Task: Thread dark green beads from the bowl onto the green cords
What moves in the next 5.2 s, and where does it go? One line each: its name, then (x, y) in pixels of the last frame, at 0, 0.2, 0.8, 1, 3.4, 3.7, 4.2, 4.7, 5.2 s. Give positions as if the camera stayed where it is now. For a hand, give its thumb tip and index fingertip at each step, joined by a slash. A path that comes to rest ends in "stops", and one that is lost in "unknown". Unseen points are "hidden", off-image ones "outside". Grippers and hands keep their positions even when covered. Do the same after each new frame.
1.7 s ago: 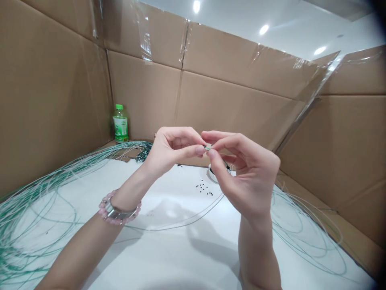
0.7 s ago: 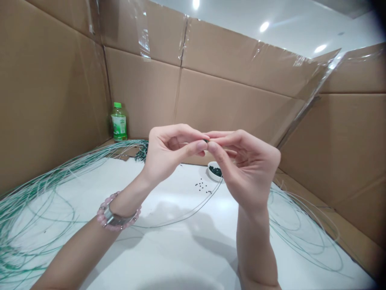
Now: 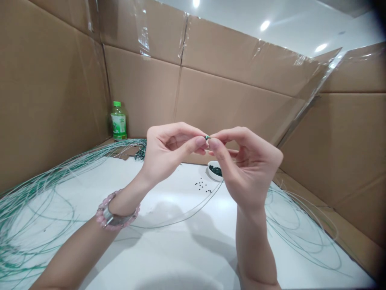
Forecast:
pair of pale green cords: (194, 212) (194, 214) (193, 213) (193, 213) (197, 214) (196, 215) (199, 216) (199, 213) (206, 223)
left hand: (209, 140)/(206, 140) (205, 136)/(205, 136) (209, 145)/(212, 141) (209, 147)/(213, 144) (199, 189)/(201, 192) (200, 188)/(203, 191) (203, 189)/(207, 187) unknown
right hand: (214, 141)/(211, 143) (216, 143)/(212, 145) (215, 145)/(210, 150) (216, 146)/(210, 152) (211, 148)/(210, 152) (211, 149)/(207, 152) (213, 149)/(209, 152) (219, 147)/(216, 148) (219, 155)/(221, 159)

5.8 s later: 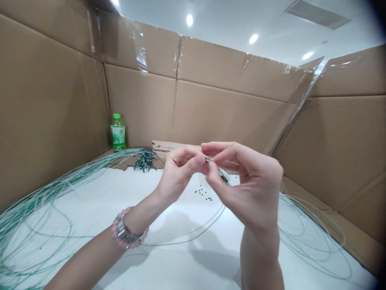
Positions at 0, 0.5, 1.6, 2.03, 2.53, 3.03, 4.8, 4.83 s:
pair of pale green cords: (199, 231) (195, 223) (196, 227) (197, 231) (193, 226) (197, 224) (200, 227) (200, 227)
dark green bead: (206, 159) (207, 156) (207, 157) (207, 158) (213, 173) (218, 186) stops
left hand: (206, 155)/(205, 162) (205, 156)/(209, 156) (209, 156)/(207, 158) (205, 161)/(210, 159) (206, 162)/(208, 165) (209, 162)/(206, 164) (195, 192)/(198, 196) (195, 192)/(198, 196)
right hand: (211, 167)/(210, 170) (211, 161)/(207, 164) (216, 162)/(210, 168) (215, 162)/(208, 166) (211, 170)/(208, 169) (212, 161)/(208, 166) (210, 157)/(208, 165) (210, 157)/(208, 165)

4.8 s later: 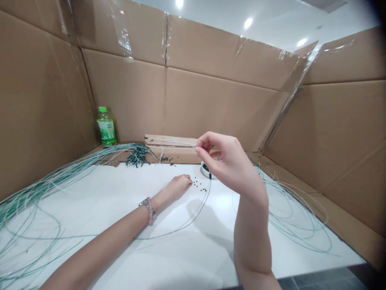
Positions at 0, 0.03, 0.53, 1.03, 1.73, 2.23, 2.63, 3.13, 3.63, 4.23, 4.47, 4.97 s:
pair of pale green cords: (191, 220) (191, 220) (188, 221) (190, 218) (187, 220) (187, 220) (186, 222) (185, 222) (183, 221) (182, 218) (183, 219) (179, 218)
dark green bead: (210, 177) (211, 177) (208, 177) (211, 176) hidden hidden hidden (210, 179) (206, 187) (201, 198) (198, 202) (184, 212)
dark green bead: (210, 175) (211, 175) (208, 174) (211, 173) hidden hidden hidden (210, 176) (206, 184) (202, 196) (200, 200) (186, 210)
dark green bead: hidden hidden hidden hidden (193, 147) (196, 150) (194, 151) (192, 146) (192, 146) (195, 148) (194, 147) (197, 158)
left hand: (189, 184)/(193, 188) (190, 184)/(192, 188) (189, 184)/(192, 188) (191, 159)/(192, 159) (198, 149)/(196, 145) (198, 153)/(199, 149) (196, 154)/(197, 152) (194, 148)/(193, 147) (192, 146)/(192, 147) (193, 150)/(196, 150) (192, 149)/(195, 149) (190, 148)/(193, 151)
right hand: (200, 148)/(199, 156) (200, 148)/(199, 156) (199, 149)/(197, 155) (203, 146)/(200, 152) (203, 154)/(198, 158) (204, 156)/(199, 161) (201, 155)/(197, 161) (199, 149)/(196, 154) (199, 152)/(194, 154) (205, 151)/(198, 158) (203, 150)/(198, 154) (198, 148)/(192, 138)

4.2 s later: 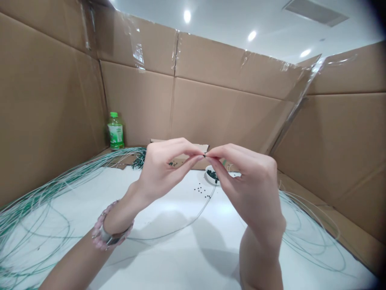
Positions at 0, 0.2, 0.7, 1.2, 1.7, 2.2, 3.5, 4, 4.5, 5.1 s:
dark green bead: (210, 203) (208, 207) (195, 216) (193, 218) (197, 219) (201, 218) (196, 221) (196, 218) (195, 225) (195, 223)
dark green bead: (211, 201) (210, 205) (196, 214) (194, 217) (199, 217) (202, 216) (198, 218) (197, 216) (197, 223) (197, 222)
dark green bead: (204, 155) (204, 154) (206, 165) (208, 172) hidden hidden hidden (219, 181) (218, 183) hidden
left hand: (203, 157)/(205, 158) (202, 156)/(205, 156) (200, 155)/(203, 158) (199, 152)/(200, 156) (200, 161)/(203, 161) (194, 190)/(195, 195) (205, 150)/(205, 150) (204, 153)/(207, 152) (205, 155)/(206, 153) (202, 152)/(201, 149)
right hand: (214, 158)/(207, 165) (212, 157)/(208, 161) (208, 156)/(202, 146) (207, 176)/(202, 166) (209, 153)/(205, 158) (208, 155)/(205, 162) (209, 156)/(206, 161) (210, 158)/(207, 165) (209, 155)/(208, 164) (214, 154)/(207, 158)

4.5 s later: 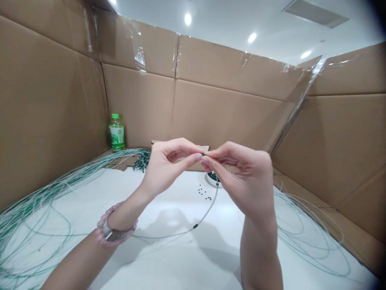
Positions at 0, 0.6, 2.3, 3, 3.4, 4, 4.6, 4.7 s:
pair of pale green cords: (193, 228) (192, 227) (190, 223) (197, 227) (205, 227) (201, 224) (191, 230) (191, 232)
dark green bead: (194, 227) (194, 226) (192, 222) (197, 227) (205, 226) (201, 223) (189, 231) (189, 233)
dark green bead: (197, 225) (196, 224) (193, 220) (199, 224) (207, 225) (203, 221) (191, 229) (191, 231)
dark green bead: (217, 184) hidden hidden (218, 181) (221, 182) (220, 186) (218, 191) (219, 192)
dark green bead: (203, 154) (199, 151) hidden hidden (221, 179) (220, 183) (219, 188) (219, 190)
right hand: (208, 157)/(207, 166) (214, 156)/(206, 160) (205, 158)/(201, 162) (210, 152)/(205, 156) (208, 153)/(206, 160) (216, 149)/(212, 155) (209, 161)/(211, 168) (209, 162)/(209, 169)

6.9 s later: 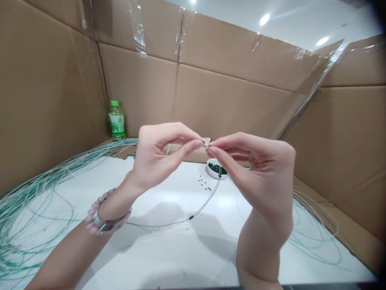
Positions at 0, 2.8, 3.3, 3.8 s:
pair of pale green cords: (191, 217) (201, 210) stops
dark green bead: (190, 218) (201, 211) stops
dark green bead: (192, 217) (203, 209) stops
dark green bead: (220, 177) (223, 173) (224, 174) (227, 172)
dark green bead: (220, 175) (223, 171) (224, 171) (227, 169)
right hand: (215, 150)/(209, 153) (215, 151)/(213, 159) (216, 151)/(214, 159) (222, 147)/(219, 152)

